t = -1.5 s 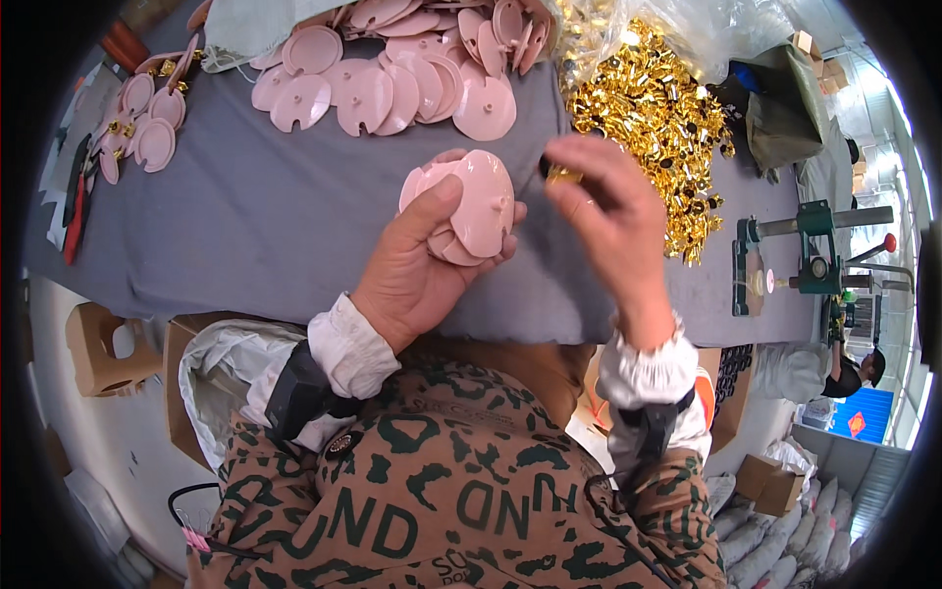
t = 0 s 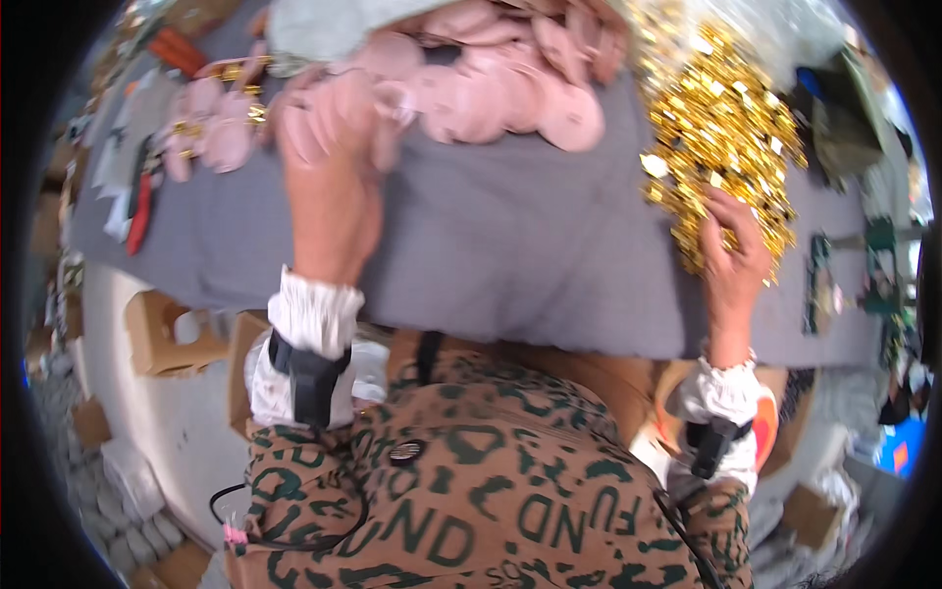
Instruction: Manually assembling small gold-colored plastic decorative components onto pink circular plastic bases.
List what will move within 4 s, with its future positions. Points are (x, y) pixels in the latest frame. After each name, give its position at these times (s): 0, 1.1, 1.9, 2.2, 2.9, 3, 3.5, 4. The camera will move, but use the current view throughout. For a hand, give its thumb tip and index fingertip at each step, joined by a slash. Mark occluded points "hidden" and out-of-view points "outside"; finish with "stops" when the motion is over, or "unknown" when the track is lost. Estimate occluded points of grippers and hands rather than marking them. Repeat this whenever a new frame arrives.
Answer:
stack of pink discs: (336, 118) (305, 106) (600, 249) (608, 262) (311, 127) (222, 91) (401, 142) (622, 271)
pink notched disc: hidden (329, 104) (293, 125) stops
gold crown ornament: hidden (359, 98) (286, 120) stops
gold crown ornament: hidden hidden (639, 248) (634, 273) (350, 128) (255, 65) hidden hidden
gold crown ornament: hidden hidden hidden hidden hidden hidden (660, 171) (638, 303)
left hand: (356, 103)/(332, 81) (353, 102)/(300, 67) (571, 167)/(617, 199) (596, 191)/(627, 213) (349, 128)/(315, 84) (254, 80)/(224, 64) (328, 90)/(397, 81) (617, 196)/(651, 232)
right hand: (705, 219)/(704, 206) (653, 213)/(658, 183) (639, 269)/(652, 259) (640, 293)/(649, 282) (636, 222)/(641, 199) (659, 199)/(661, 174) (665, 185)/(666, 176) (652, 297)/(645, 279)

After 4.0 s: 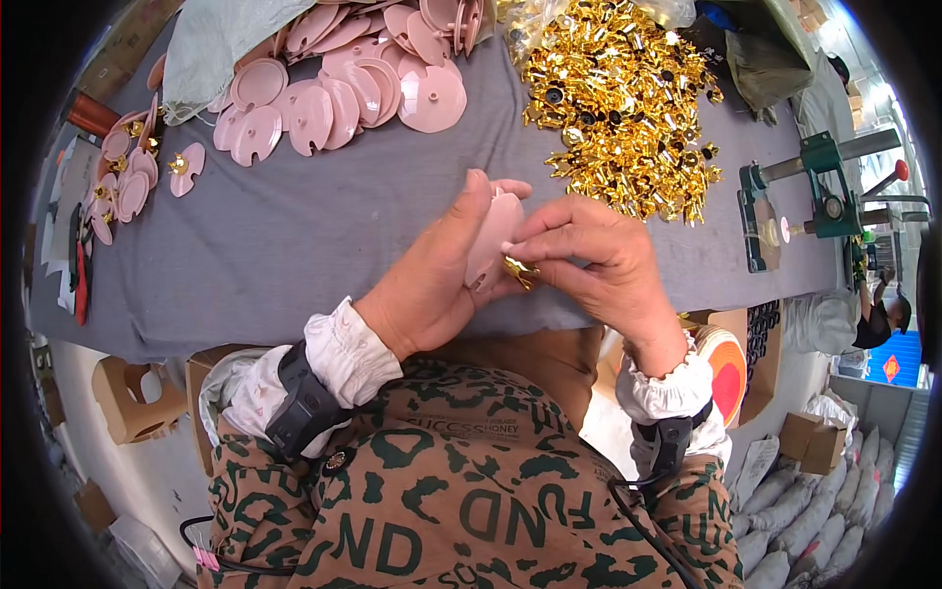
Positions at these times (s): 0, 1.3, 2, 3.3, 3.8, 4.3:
stack of pink discs: (493, 240) (185, 139) (507, 210) hidden hidden hidden
gold crown ornament: hidden (560, 161) (529, 225) hidden hidden hidden
bunch of pink discs: (336, 107) (336, 107) (336, 107) (336, 107) (362, 135) (411, 173)
left hand: (462, 162)/(526, 193) (154, 127)/(180, 99) (488, 138)/(544, 172) (169, 137)/(161, 125) (342, 114)/(328, 89) (412, 204)/(402, 135)
right hand: (538, 261)/(520, 244) (569, 168)/(562, 154) (537, 218)/(528, 203) (458, 184)/(447, 151) (398, 161)/(420, 103) (426, 195)/(445, 128)

